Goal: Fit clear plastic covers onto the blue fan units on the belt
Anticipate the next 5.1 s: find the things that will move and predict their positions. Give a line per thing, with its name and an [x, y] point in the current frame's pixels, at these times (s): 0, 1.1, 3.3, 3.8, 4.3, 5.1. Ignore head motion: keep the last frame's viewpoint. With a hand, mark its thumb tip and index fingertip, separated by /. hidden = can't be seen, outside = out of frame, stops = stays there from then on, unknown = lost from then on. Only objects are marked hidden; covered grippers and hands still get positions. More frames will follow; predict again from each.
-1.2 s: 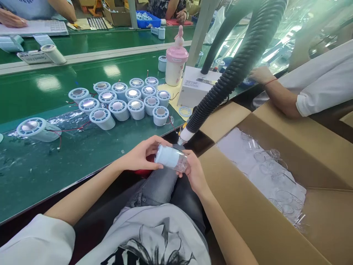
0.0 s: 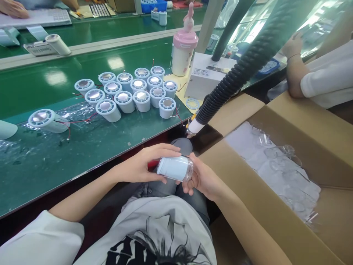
light blue fan unit: [172, 168] [175, 155] [128, 52] stops
clear plastic cover: [182, 169] [181, 158] [130, 55] stops
light blue fan unit: [108, 110] [108, 110] [108, 110] [100, 115] [141, 159] [163, 160]
clear plastic cover: hidden hidden hidden hidden [215, 173] [176, 164]
left hand: [167, 185]/[182, 157] [174, 170]/[180, 143] [118, 63]/[103, 69] [108, 121]/[98, 108] [141, 143]/[149, 151] [170, 175]/[170, 150]
right hand: [186, 150]/[179, 172] [184, 166]/[183, 157] unknown

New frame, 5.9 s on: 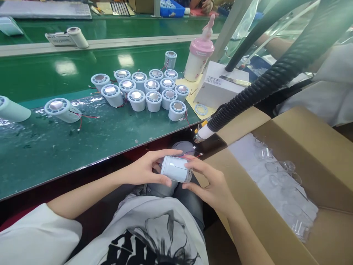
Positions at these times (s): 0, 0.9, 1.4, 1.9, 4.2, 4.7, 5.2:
light blue fan unit: [174, 169] [176, 172] [175, 173] [184, 154] [154, 52] stops
clear plastic cover: [182, 171] [184, 173] [182, 175] [188, 158] [154, 56] stops
light blue fan unit: [137, 99] [137, 99] [137, 99] [137, 99] [137, 99] [134, 101] [157, 165]
left hand: [171, 185]/[182, 152] [169, 190]/[185, 157] [167, 190]/[185, 159] [180, 164]/[189, 138] [154, 47]/[145, 59] [141, 109]/[135, 98] [160, 149]/[165, 159]
right hand: [184, 182]/[184, 166] [189, 176]/[186, 162] [192, 161]/[183, 172] [193, 150]/[180, 158] unknown

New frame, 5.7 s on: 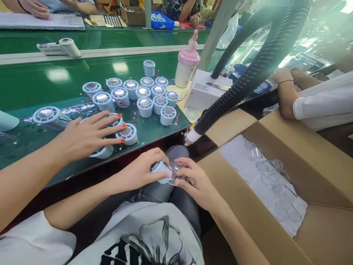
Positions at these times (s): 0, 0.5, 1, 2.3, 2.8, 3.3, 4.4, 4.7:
light blue fan unit: [161, 172] [170, 175] [170, 175] [56, 185] [10, 197] outside [149, 192] [153, 185]
clear plastic cover: [176, 174] [179, 178] [178, 177] hidden [173, 178] hidden [169, 168] [172, 175]
left hand: [170, 174]/[171, 167] [169, 190]/[178, 165] [165, 191]/[176, 159] [63, 189]/[66, 169] [34, 148]/[28, 141] outside [160, 182]/[161, 185] [162, 170]/[163, 177]
right hand: [174, 181]/[173, 181] [185, 169]/[185, 176] [179, 190]/[178, 171] unknown

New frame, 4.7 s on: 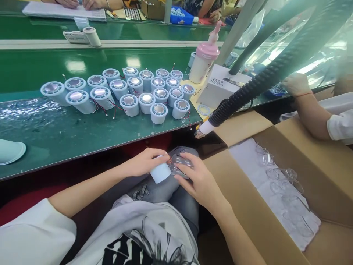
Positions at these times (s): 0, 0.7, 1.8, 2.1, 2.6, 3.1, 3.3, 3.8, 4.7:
light blue fan unit: [160, 171] [163, 169] [169, 174] [169, 177] [169, 177] [168, 181] [168, 182] [167, 183] [164, 186]
clear plastic cover: [180, 165] [179, 173] [178, 177] [179, 180] [179, 181] [177, 182] [177, 184] [175, 185] [173, 190]
left hand: [171, 158]/[170, 166] [171, 178]/[172, 164] [164, 193]/[177, 158] [163, 195]/[178, 160] [160, 200]/[177, 163] [159, 200]/[179, 166] [158, 201]/[178, 167] [156, 202]/[177, 168] [155, 205]/[175, 170]
right hand: [178, 176]/[175, 168] [173, 178]/[174, 181] [178, 189]/[180, 170] [178, 193]/[181, 171] [178, 193]/[181, 175] [178, 197]/[180, 171] [179, 193]/[180, 171] [183, 175]/[177, 178] [183, 176]/[176, 185]

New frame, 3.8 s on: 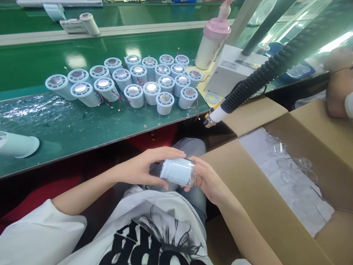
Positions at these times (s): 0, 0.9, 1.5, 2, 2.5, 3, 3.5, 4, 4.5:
light blue fan unit: [176, 172] [173, 175] [163, 147] [171, 153] [178, 158] [185, 162] [185, 154] [182, 156] [183, 163]
clear plastic cover: [185, 174] [183, 178] [248, 183] outside hidden hidden hidden hidden hidden
clear plastic cover: hidden hidden hidden hidden hidden [204, 156] [195, 158] [191, 157] [191, 165]
left hand: [166, 190]/[187, 156] [166, 193]/[185, 159] [163, 135]/[167, 141] unknown
right hand: [192, 163]/[186, 167] [193, 164]/[185, 174] [289, 184]/[249, 183] outside [317, 198]/[320, 202] [205, 165]/[195, 152] [197, 151]/[197, 162] [190, 171]/[188, 153] [192, 178]/[193, 155]

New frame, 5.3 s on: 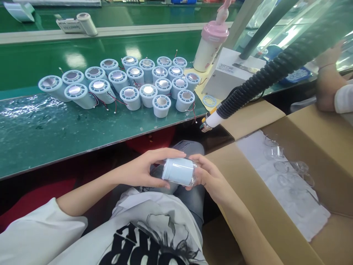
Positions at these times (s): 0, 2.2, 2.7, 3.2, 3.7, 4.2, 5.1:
light blue fan unit: [179, 172] hidden [119, 37] stops
clear plastic cover: [186, 173] hidden [120, 42] stops
light blue fan unit: [162, 105] [162, 105] [162, 105] [160, 138] [170, 166] [170, 163] [178, 165]
clear plastic cover: hidden hidden hidden [210, 173] [188, 164] [188, 163] [187, 167]
right hand: [192, 166]/[188, 163] [291, 156]/[293, 151] unknown

